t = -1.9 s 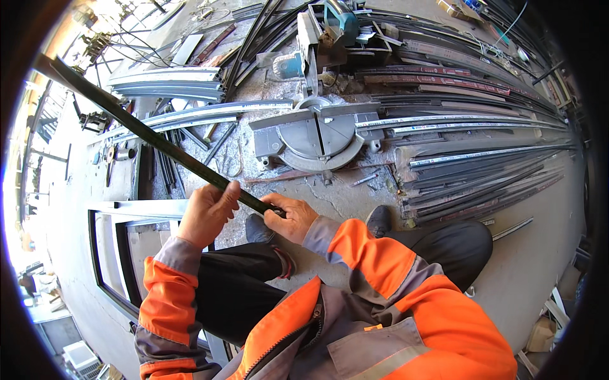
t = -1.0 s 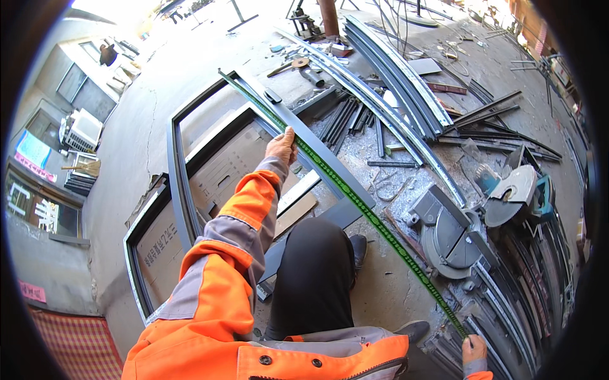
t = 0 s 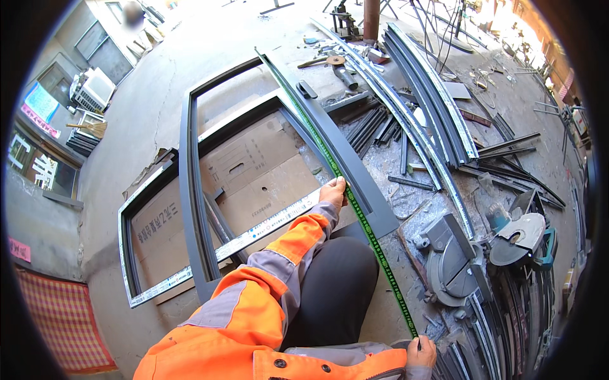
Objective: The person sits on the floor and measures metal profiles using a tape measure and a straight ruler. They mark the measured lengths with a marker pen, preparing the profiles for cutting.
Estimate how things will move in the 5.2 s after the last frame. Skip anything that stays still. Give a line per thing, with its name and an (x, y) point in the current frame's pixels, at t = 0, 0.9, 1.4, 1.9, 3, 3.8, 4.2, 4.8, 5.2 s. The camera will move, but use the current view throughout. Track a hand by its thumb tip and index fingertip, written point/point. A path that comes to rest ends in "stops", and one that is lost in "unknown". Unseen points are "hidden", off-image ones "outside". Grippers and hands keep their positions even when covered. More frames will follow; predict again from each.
tape measure with green blade and black case: (350, 195) (351, 189) (355, 192) (367, 209) (374, 217) (376, 215) (377, 222) stops
left hand: (342, 174)/(347, 185) (344, 175)/(351, 183) (346, 175)/(353, 184) (349, 176)/(355, 182) (356, 186)/(361, 193) (364, 200)/(364, 209) stops
right hand: (415, 339)/(418, 337) (414, 324)/(416, 326) (416, 323)/(418, 324) (422, 319)/(426, 318) (427, 321)/(431, 318) unknown

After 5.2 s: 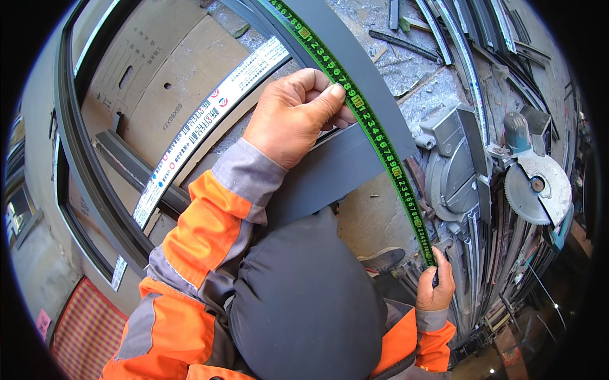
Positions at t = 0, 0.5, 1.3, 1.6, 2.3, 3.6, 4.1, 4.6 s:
tape measure with green blade and black case: (367, 118) (369, 120) (355, 101) (347, 93) (281, 16) outside (293, 34) (333, 75)
left hand: (345, 86)/(347, 100) (345, 88)/(349, 99) (340, 86)/(339, 103) (339, 85)/(339, 101) (342, 96)/(343, 107) (316, 62)/(322, 78) (312, 58)/(320, 73) (334, 77)/(340, 95)
right hand: (432, 271)/(436, 248) (428, 276)/(435, 250) (419, 235)/(423, 211) (407, 210)/(411, 190) (401, 210)/(405, 192) (390, 211)/(403, 190) (391, 208)/(402, 187) (395, 210)/(408, 187)

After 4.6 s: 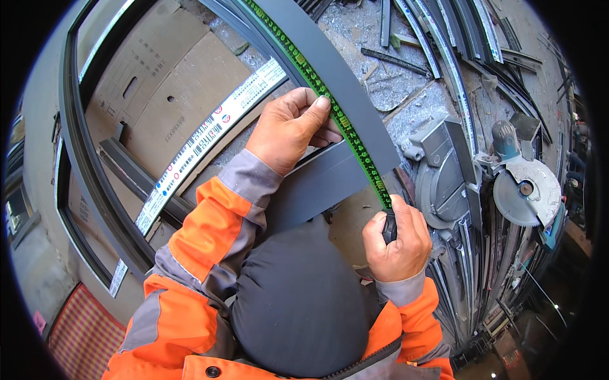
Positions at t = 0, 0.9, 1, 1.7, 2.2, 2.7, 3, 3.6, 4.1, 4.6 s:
tape measure with green blade and black case: (325, 95) (340, 114) (340, 114) (343, 117) (342, 117) (341, 115) (343, 116) (318, 110) (430, 160) (420, 205)
left hand: (326, 97)/(332, 113) (336, 115)/(338, 116) (337, 115)/(338, 116) (337, 114)/(339, 114) (338, 114)/(338, 116) (338, 115)/(337, 116) (339, 114)/(338, 115) (311, 112)/(307, 118) (379, 154)/(361, 160) (469, 240)/(446, 211)

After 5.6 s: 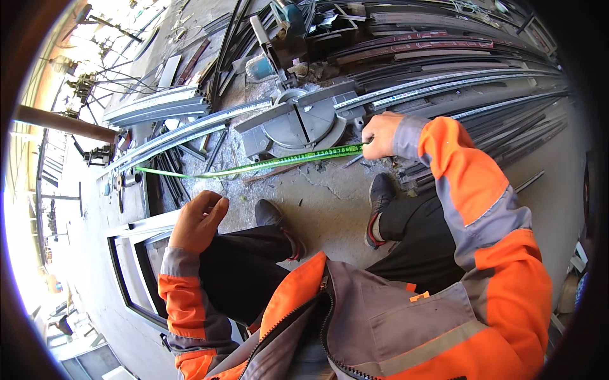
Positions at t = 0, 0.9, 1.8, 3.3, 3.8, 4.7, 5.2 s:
tape measure with green blade and black case: (271, 163) (286, 143) (321, 91) (495, 196) (474, 216) (471, 213) (463, 217)
left hand: (226, 203)/(221, 206) (225, 201)/(222, 205) (222, 202)/(217, 206) (210, 193)/(205, 202) (207, 197)/(202, 206) (201, 201)/(197, 204) (212, 198)/(207, 207)
right hand: (368, 153)/(371, 149) (396, 140)/(392, 134) (450, 139)/(444, 139) (437, 243)/(431, 247) (403, 243)/(400, 246) (385, 244)/(387, 252) (389, 246)/(391, 252)

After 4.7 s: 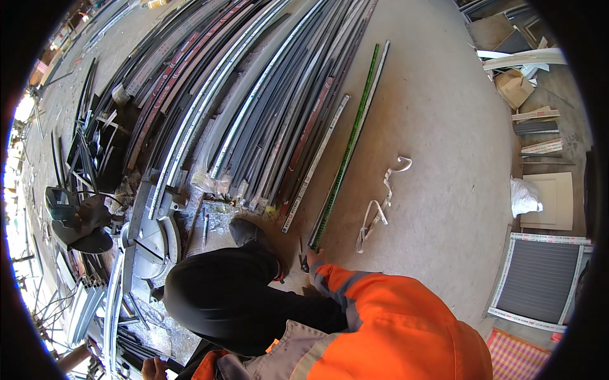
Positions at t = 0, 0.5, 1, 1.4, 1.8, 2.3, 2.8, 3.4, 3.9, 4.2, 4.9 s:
tape measure with green blade and black case: (351, 147) (346, 159) (342, 167) (341, 165) (334, 147) (270, 142) (124, 179) (128, 362) outside outside outside
left hand: (156, 360)/(158, 361) (155, 357)/(160, 363) (156, 360)/(161, 365) (157, 360)/(162, 366) (159, 358)/(164, 364) (162, 358)/(164, 362) (157, 366)/(162, 366) outside outside outside (173, 377)/(173, 375)
right hand: (306, 248)/(316, 248) (310, 246)/(318, 245) (303, 251)/(311, 248) (302, 250)/(314, 244) (304, 227)/(309, 222) (285, 207)/(281, 206) (200, 212)/(208, 209) (142, 322)/(145, 314) (172, 339)/(171, 333) (187, 344)/(181, 340) (186, 347)/(182, 343)

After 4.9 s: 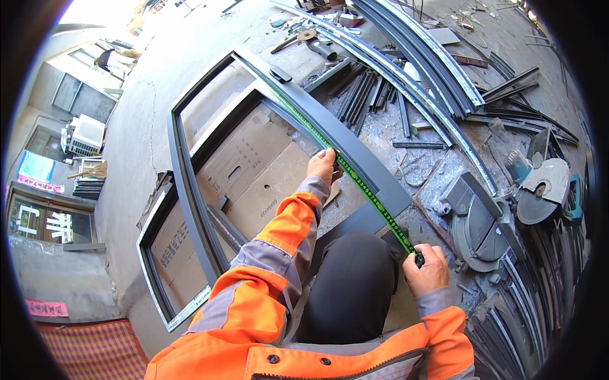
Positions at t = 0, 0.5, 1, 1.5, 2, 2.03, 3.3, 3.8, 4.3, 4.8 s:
tape measure with green blade and black case: (335, 155) (335, 148) (334, 145) (334, 145) (342, 154) (342, 155) (346, 161) (343, 161) (385, 143) (379, 194)
left hand: (333, 147)/(338, 152) (332, 140)/(338, 146) (330, 139)/(336, 144) (331, 138)/(337, 144) (326, 136)/(333, 141) (326, 136)/(333, 141) (325, 134)/(334, 137) (322, 136)/(329, 143) (390, 155)/(384, 169) (436, 246)/(426, 235)
right hand: (414, 257)/(417, 249) (409, 240)/(412, 234) (407, 236)/(410, 230) stops

